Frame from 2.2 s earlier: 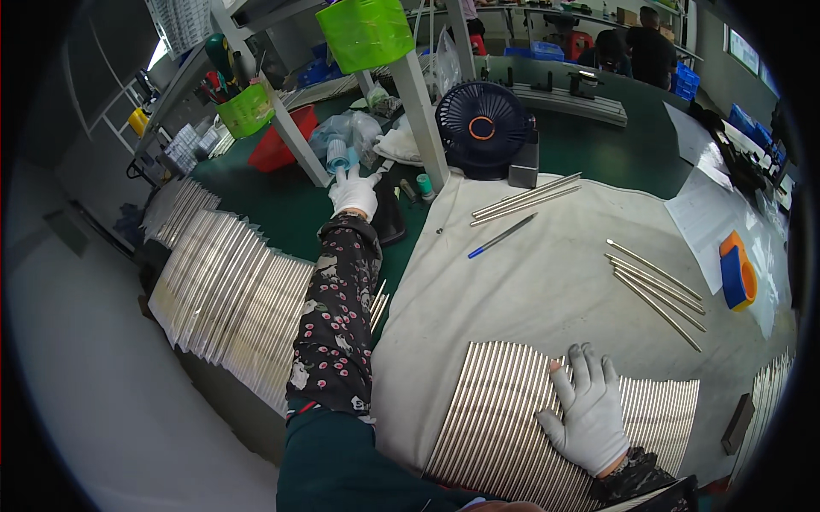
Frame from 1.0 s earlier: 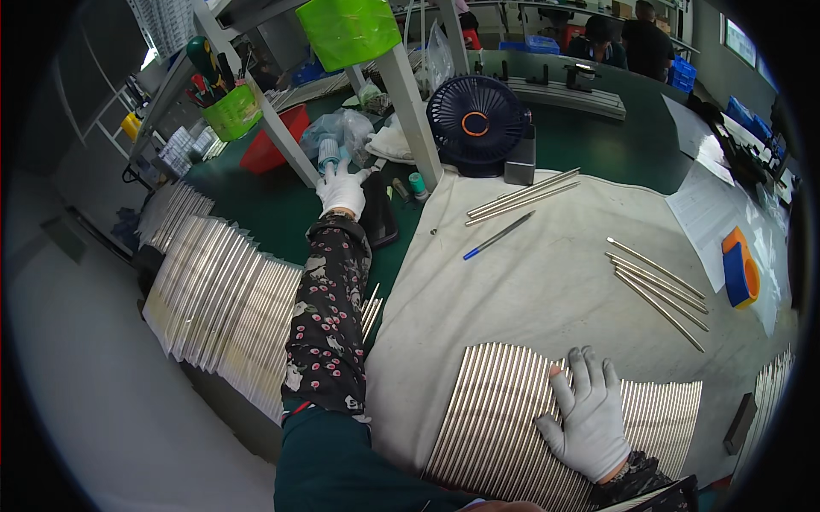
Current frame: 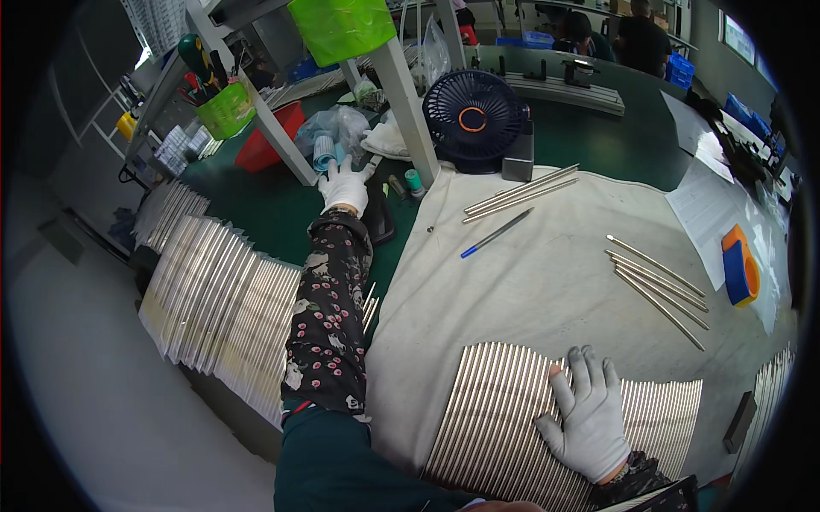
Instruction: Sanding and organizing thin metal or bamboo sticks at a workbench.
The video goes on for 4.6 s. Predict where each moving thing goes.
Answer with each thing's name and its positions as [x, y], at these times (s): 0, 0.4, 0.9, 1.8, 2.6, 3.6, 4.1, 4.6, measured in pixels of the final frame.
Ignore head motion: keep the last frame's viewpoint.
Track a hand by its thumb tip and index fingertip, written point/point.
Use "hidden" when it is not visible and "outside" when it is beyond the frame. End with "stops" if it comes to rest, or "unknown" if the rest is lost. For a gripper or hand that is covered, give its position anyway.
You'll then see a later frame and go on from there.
bunch of thin metal rods: [491, 417] [491, 417] [491, 417] [491, 417] [507, 441] [521, 443] outside [543, 346]
left hand: [348, 194]/[371, 174] [329, 197]/[351, 171] [334, 211]/[365, 186] [383, 218]/[400, 195] [511, 390]/[513, 335] [487, 484]/[532, 500] [571, 496]/[619, 467] [576, 342]/[576, 282]

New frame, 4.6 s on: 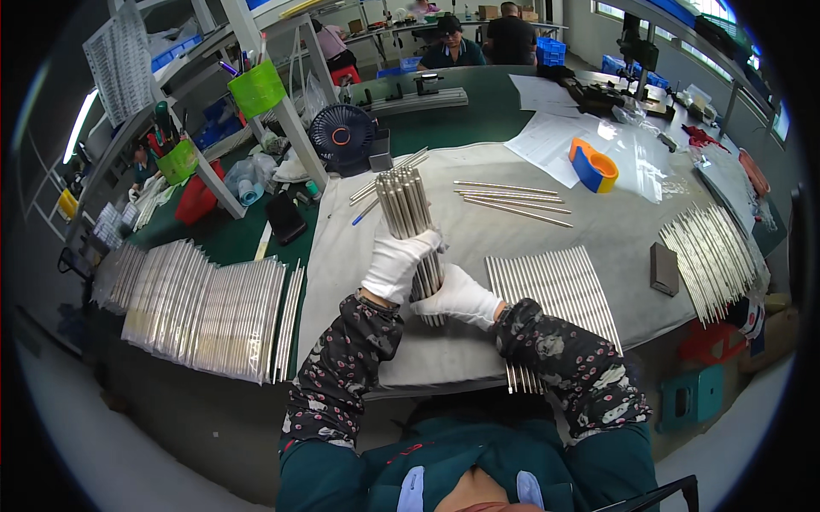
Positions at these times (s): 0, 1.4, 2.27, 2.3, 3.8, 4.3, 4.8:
bunch of thin metal rods: [413, 243] [425, 346] [429, 343] [427, 343] [420, 340] stops
bunch of thin metal rods: [553, 314] [553, 314] [556, 315] [555, 314] [561, 347] [618, 277] [538, 252]
left hand: [436, 235]/[425, 203] [429, 358]/[434, 310] [470, 370]/[490, 326] [468, 371]/[488, 328] [559, 372]/[605, 362] [621, 299]/[630, 261] [570, 219]/[561, 216]
right hand: [410, 311]/[412, 281] [435, 452]/[425, 445] [506, 373]/[509, 347] [510, 372]/[514, 347] [591, 382]/[555, 387] [662, 234]/[611, 273] [526, 312]/[530, 284]

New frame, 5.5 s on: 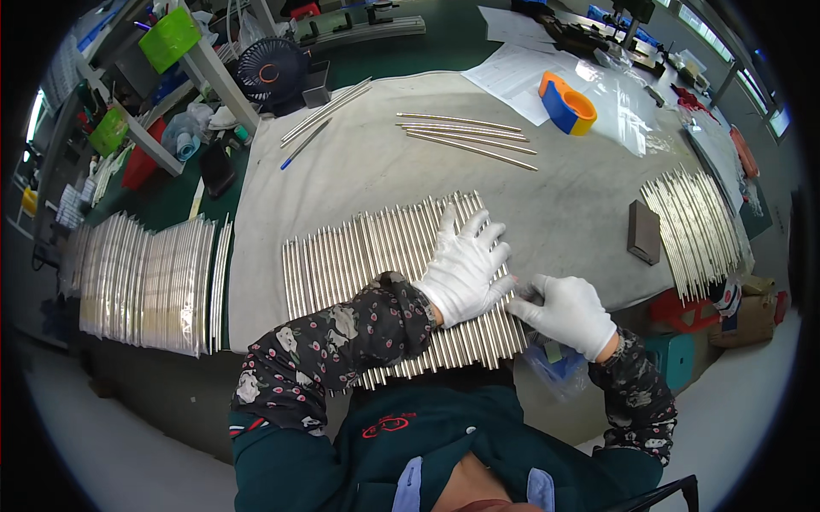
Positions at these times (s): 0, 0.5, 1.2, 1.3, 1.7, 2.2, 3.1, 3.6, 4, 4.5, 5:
bunch of thin metal rods: [352, 297] [352, 297] [352, 297] [352, 297] [352, 297] [352, 297] [352, 297] [352, 297] [352, 297] [357, 300] [375, 298]
bunch of thin metal rods: [464, 282] [497, 273] [490, 278] [491, 278] [502, 273] [500, 273] [500, 274] [501, 273] [507, 272] [512, 270] [524, 272]
left hand: [511, 283]/[503, 248] [551, 302]/[556, 240] [489, 218]/[494, 174] [494, 221]/[504, 179] [512, 222]/[526, 187] [521, 220]/[536, 185] [493, 267]/[509, 224] [506, 267]/[525, 224] [516, 264]/[537, 220] [397, 309]/[417, 250] [474, 266]/[481, 210]
right hand: [511, 304]/[535, 299] [569, 250]/[575, 251] [582, 281]/[580, 275] [583, 298]/[584, 287] [540, 349]/[574, 303] [539, 350]/[577, 301] [509, 362]/[546, 311] [526, 353]/[560, 308] [534, 348]/[572, 304] [536, 356]/[574, 308] [514, 363]/[530, 321]

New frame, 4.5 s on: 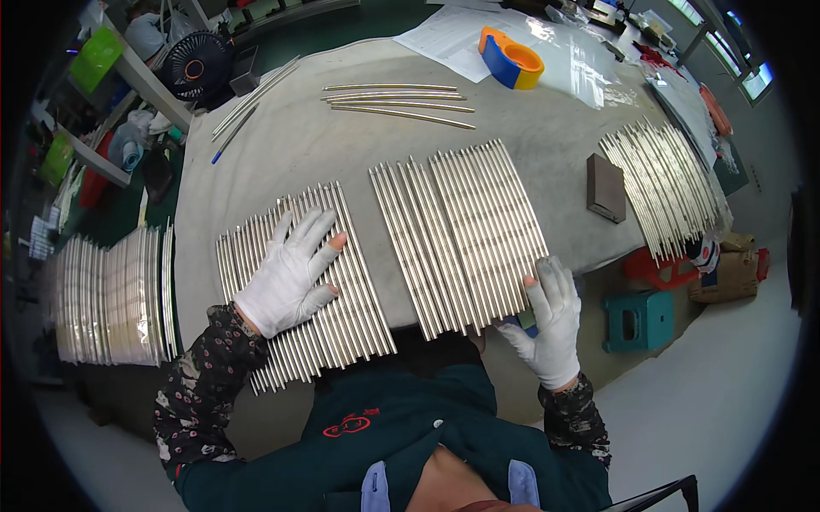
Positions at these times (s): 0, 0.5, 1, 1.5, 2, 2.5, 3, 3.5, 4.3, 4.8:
left hand: [338, 292]/[349, 229] [415, 239]/[417, 178] [395, 197]/[397, 155] [287, 304]/[290, 249] [338, 287]/[348, 226] [368, 399]/[367, 332] [363, 367]/[346, 301] [305, 392]/[295, 326] [330, 378]/[324, 318] [313, 380]/[299, 322]
right hand: [494, 330]/[529, 276] [471, 338]/[481, 293] [464, 327]/[483, 286] [425, 367]/[420, 318] [408, 360]/[402, 317] [403, 370]/[397, 321] [359, 359]/[353, 298] [363, 364]/[354, 300] [362, 365]/[342, 304] [340, 369]/[317, 313]

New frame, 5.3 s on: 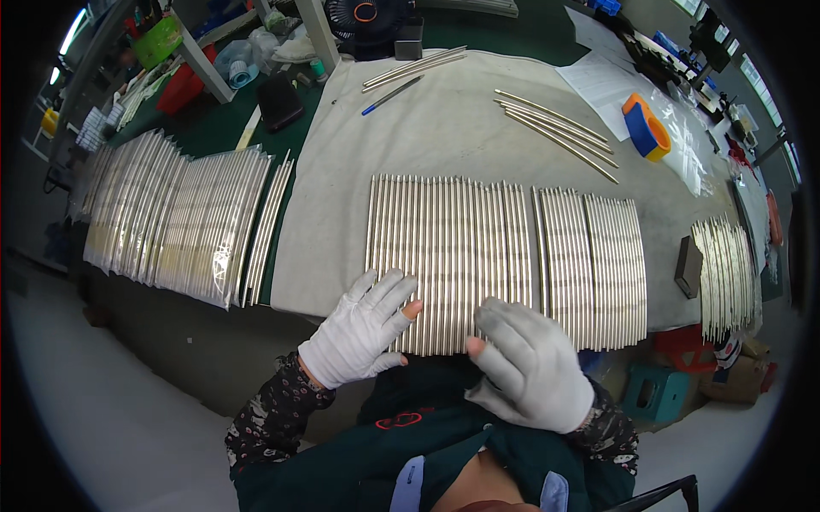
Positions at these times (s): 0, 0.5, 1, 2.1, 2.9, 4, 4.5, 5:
bunch of thin metal rods: [575, 268] [575, 268] [575, 268] [577, 269] [576, 272] [557, 270] [553, 268] [548, 263]
left hand: [408, 367]/[417, 303] [401, 359]/[418, 295] [484, 377]/[489, 306] [483, 369]/[489, 305] [497, 379]/[509, 309] [479, 375]/[491, 280] [512, 363]/[527, 283] [518, 367]/[532, 284]
right hand: [474, 397]/[474, 341] [611, 498]/[634, 451] [510, 368]/[524, 335] [510, 363]/[521, 332] [523, 357]/[555, 304] [572, 325]/[605, 277] [620, 314]/[642, 281] [622, 313]/[637, 285]

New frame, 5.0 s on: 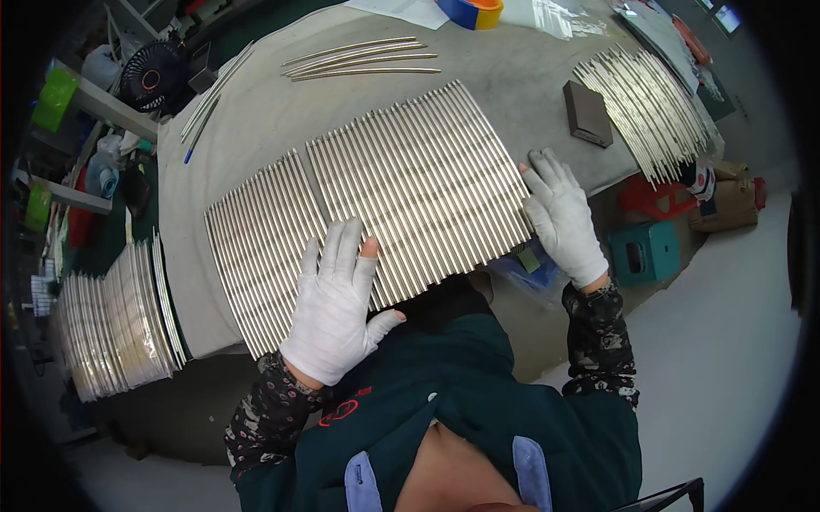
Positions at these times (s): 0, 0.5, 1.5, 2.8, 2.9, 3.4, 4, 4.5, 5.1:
bunch of thin metal rods: [275, 250] [307, 230] [307, 230] [307, 230] [307, 230] [307, 230] [307, 230] [315, 238] [316, 231]
bunch of thin metal rods: [420, 189] [440, 186] hidden [473, 172] [474, 172] [476, 168] [497, 164] [497, 164] [484, 169]
left hand: [409, 318]/[375, 230] [456, 225]/[469, 165] unknown
right hand: [524, 201]/[529, 162] [522, 257]/[538, 194] [521, 241]/[559, 186] [522, 256]/[526, 252] [529, 254]/[533, 250] [521, 275]/[525, 271] [478, 302]/[471, 283] [448, 341]/[443, 326] [436, 337]/[429, 322]

